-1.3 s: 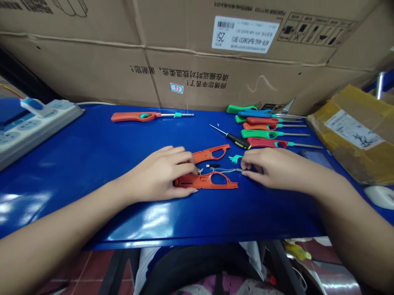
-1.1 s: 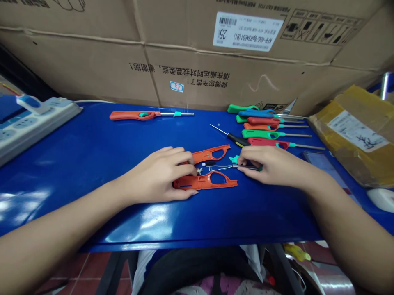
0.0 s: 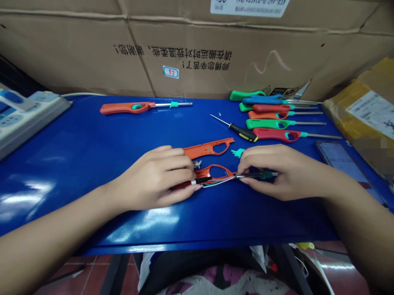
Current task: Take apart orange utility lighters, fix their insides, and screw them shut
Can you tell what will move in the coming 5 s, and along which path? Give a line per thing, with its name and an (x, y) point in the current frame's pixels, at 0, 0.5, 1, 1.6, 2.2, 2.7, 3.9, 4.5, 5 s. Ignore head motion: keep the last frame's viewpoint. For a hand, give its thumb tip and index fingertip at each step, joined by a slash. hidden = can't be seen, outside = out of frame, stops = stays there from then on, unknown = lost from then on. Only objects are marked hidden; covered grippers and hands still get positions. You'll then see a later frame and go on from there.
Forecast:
metal nozzle tube with wires and igniter: (245, 175) (242, 182) (241, 182) (242, 184) (242, 183) (242, 184) (232, 181) (231, 180) (228, 180)
teal plastic trigger: (238, 152) (238, 152) (238, 152) (238, 153) (238, 161) (234, 156) (215, 171) stops
left hand: (196, 185)/(192, 184) (198, 183)/(195, 182) (199, 184)/(195, 182) (199, 187)/(199, 184) (196, 186)/(198, 183) (196, 185)/(199, 183) (196, 181)/(201, 178) (197, 177)/(201, 173) (201, 177)/(204, 172)
right hand: (247, 180)/(244, 180) (243, 187)/(237, 185) (233, 185)/(228, 187) (244, 160)/(240, 154) (245, 156)/(244, 160) (237, 161)/(241, 156) (231, 175)/(227, 177) (232, 176)/(228, 178) (231, 178)/(226, 180)

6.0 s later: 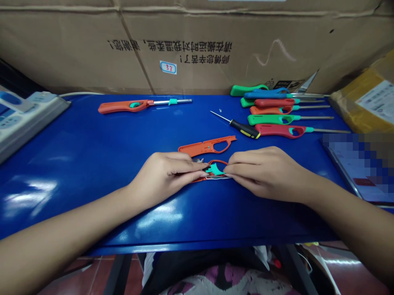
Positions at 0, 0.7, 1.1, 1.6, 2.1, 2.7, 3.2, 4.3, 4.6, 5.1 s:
metal nozzle tube with wires and igniter: (229, 177) (231, 169) (233, 173) (248, 174) (247, 175) (234, 176) (234, 176) (234, 176) (234, 176) (242, 175)
left hand: (205, 177)/(210, 170) (202, 182)/(213, 161) (202, 182)/(213, 166) (203, 183)/(212, 169) (203, 183)/(212, 169) (202, 183)/(213, 168) (202, 183)/(212, 169) (203, 184)/(213, 171) (203, 183)/(213, 172) (198, 181)/(205, 171)
right hand: (233, 174)/(227, 176) (236, 167)/(230, 168) (235, 170)/(230, 172) (235, 172)/(232, 169) (240, 175)/(236, 177) (236, 173)/(234, 176) (238, 170)/(227, 173) (238, 175)/(233, 179) (238, 173)/(229, 177) (245, 177)/(248, 173)

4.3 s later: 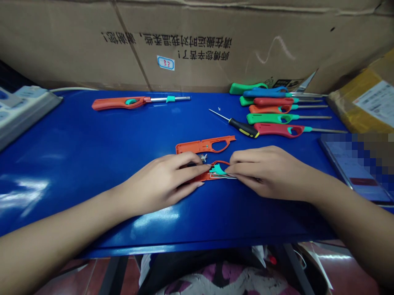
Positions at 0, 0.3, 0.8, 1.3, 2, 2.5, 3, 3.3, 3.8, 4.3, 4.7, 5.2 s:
metal nozzle tube with wires and igniter: (233, 178) (233, 178) (241, 175) (238, 167) (240, 167) (242, 165) (239, 169) (236, 173) (225, 175) (235, 170) stops
teal plastic trigger: (218, 170) (217, 170) (211, 166) (211, 166) (211, 166) (211, 166) (211, 166) (211, 166) (211, 166) (211, 166) (211, 166) (216, 169)
clear fuel tank with valve: (203, 158) (203, 158) (203, 158) (203, 158) (203, 158) (203, 158) (203, 158) (203, 158) (203, 158) (203, 158) (203, 158) (191, 159)
left hand: (201, 184)/(212, 170) (201, 182)/(211, 172) (196, 181)/(203, 170) (195, 179)/(204, 166) (194, 178)/(206, 167) (195, 178)/(207, 168) (199, 179)/(211, 162) (202, 178)/(210, 163) (203, 178)/(211, 165) (202, 181)/(212, 171) (198, 173)/(201, 167) (188, 160)/(184, 159)
right hand: (236, 174)/(231, 179) (237, 172)/(227, 177) (244, 176)/(247, 173) (243, 169)/(236, 171) (241, 167)/(234, 172) (235, 165)/(237, 170) (230, 174)/(229, 175) (227, 177)/(231, 177) (232, 175)/(231, 177) (226, 174)/(227, 174) (230, 176)/(229, 178) (234, 174)/(229, 177)

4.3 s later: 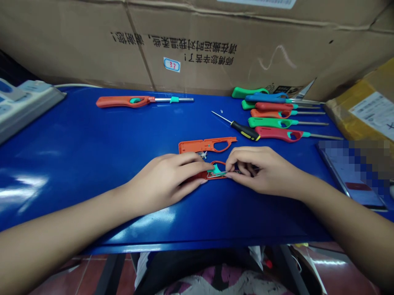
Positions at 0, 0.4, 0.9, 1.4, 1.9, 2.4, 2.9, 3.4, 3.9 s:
orange lighter shell half (base): (204, 173) (204, 172) (205, 172) (212, 159) stops
metal nozzle tube with wires and igniter: (238, 171) (240, 173) (240, 173) (237, 169) (233, 168) (254, 172) stops
teal plastic trigger: (217, 170) (217, 170) (220, 169) (224, 161) stops
clear fuel tank with valve: (203, 155) (203, 155) (194, 159) (200, 167) (206, 166) (209, 171) (209, 170) (209, 171) (207, 166)
left hand: (205, 181)/(215, 171) (202, 172)/(204, 167) (191, 160)/(187, 159) (201, 169)/(205, 166) (203, 167)/(210, 162) (205, 172)/(214, 168) (205, 172)/(214, 167) (206, 172)/(217, 167) (204, 166)/(214, 162)
right hand: (228, 175)/(229, 175) (232, 177)/(231, 179) (236, 175)/(231, 178) (240, 169)/(237, 171) (230, 167)/(227, 174) (233, 175)/(229, 182) (233, 175)/(229, 180) (233, 176)/(228, 181) (231, 170)/(224, 174)

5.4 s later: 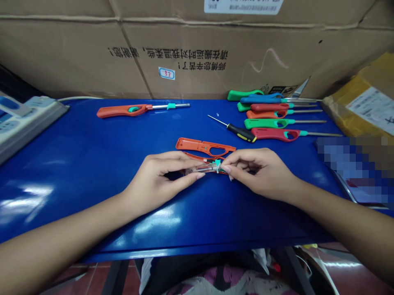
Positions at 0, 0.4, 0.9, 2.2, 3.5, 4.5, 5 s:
metal nozzle tube with wires and igniter: (247, 170) (247, 171) (235, 174) hidden (236, 170) (253, 163) (253, 165)
left hand: (202, 175)/(211, 164) (202, 176)/(212, 165) (201, 174)/(212, 163) (200, 175)/(211, 165) (194, 171)/(204, 164) (195, 178)/(209, 166) (191, 178)/(213, 169)
right hand: (223, 169)/(222, 171) (221, 169)/(221, 172) (220, 167)/(221, 168) (223, 169)/(221, 171) (230, 171)/(218, 162) (243, 164)/(236, 161) (237, 166)/(237, 167)

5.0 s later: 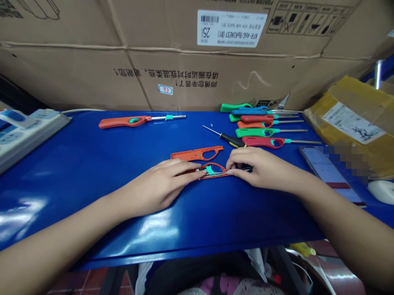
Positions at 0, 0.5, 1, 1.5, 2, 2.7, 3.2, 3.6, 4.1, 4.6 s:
orange lighter shell half (cover): (197, 154) (197, 154) (197, 154) (197, 154) (197, 154) (197, 154) (197, 154) (199, 157) (206, 155) (204, 170)
metal nozzle tube with wires and igniter: (243, 170) (238, 172) (237, 174) stops
left hand: (187, 184)/(207, 175) (186, 184)/(208, 178) (184, 184)/(207, 178) (183, 186)/(208, 179) (182, 185)/(210, 178) (184, 185)/(208, 177) (190, 185)/(202, 175) (181, 164)/(190, 158) (184, 168)/(197, 150) (185, 181)/(192, 168)
right hand: (229, 171)/(229, 173) (222, 175)/(217, 177) (223, 179)/(217, 181) (223, 177)/(223, 179) (223, 175)/(223, 174) (223, 180)/(217, 185) (226, 166)/(214, 163) (228, 163)/(214, 160) (226, 153)/(227, 155) (218, 176)/(211, 162)

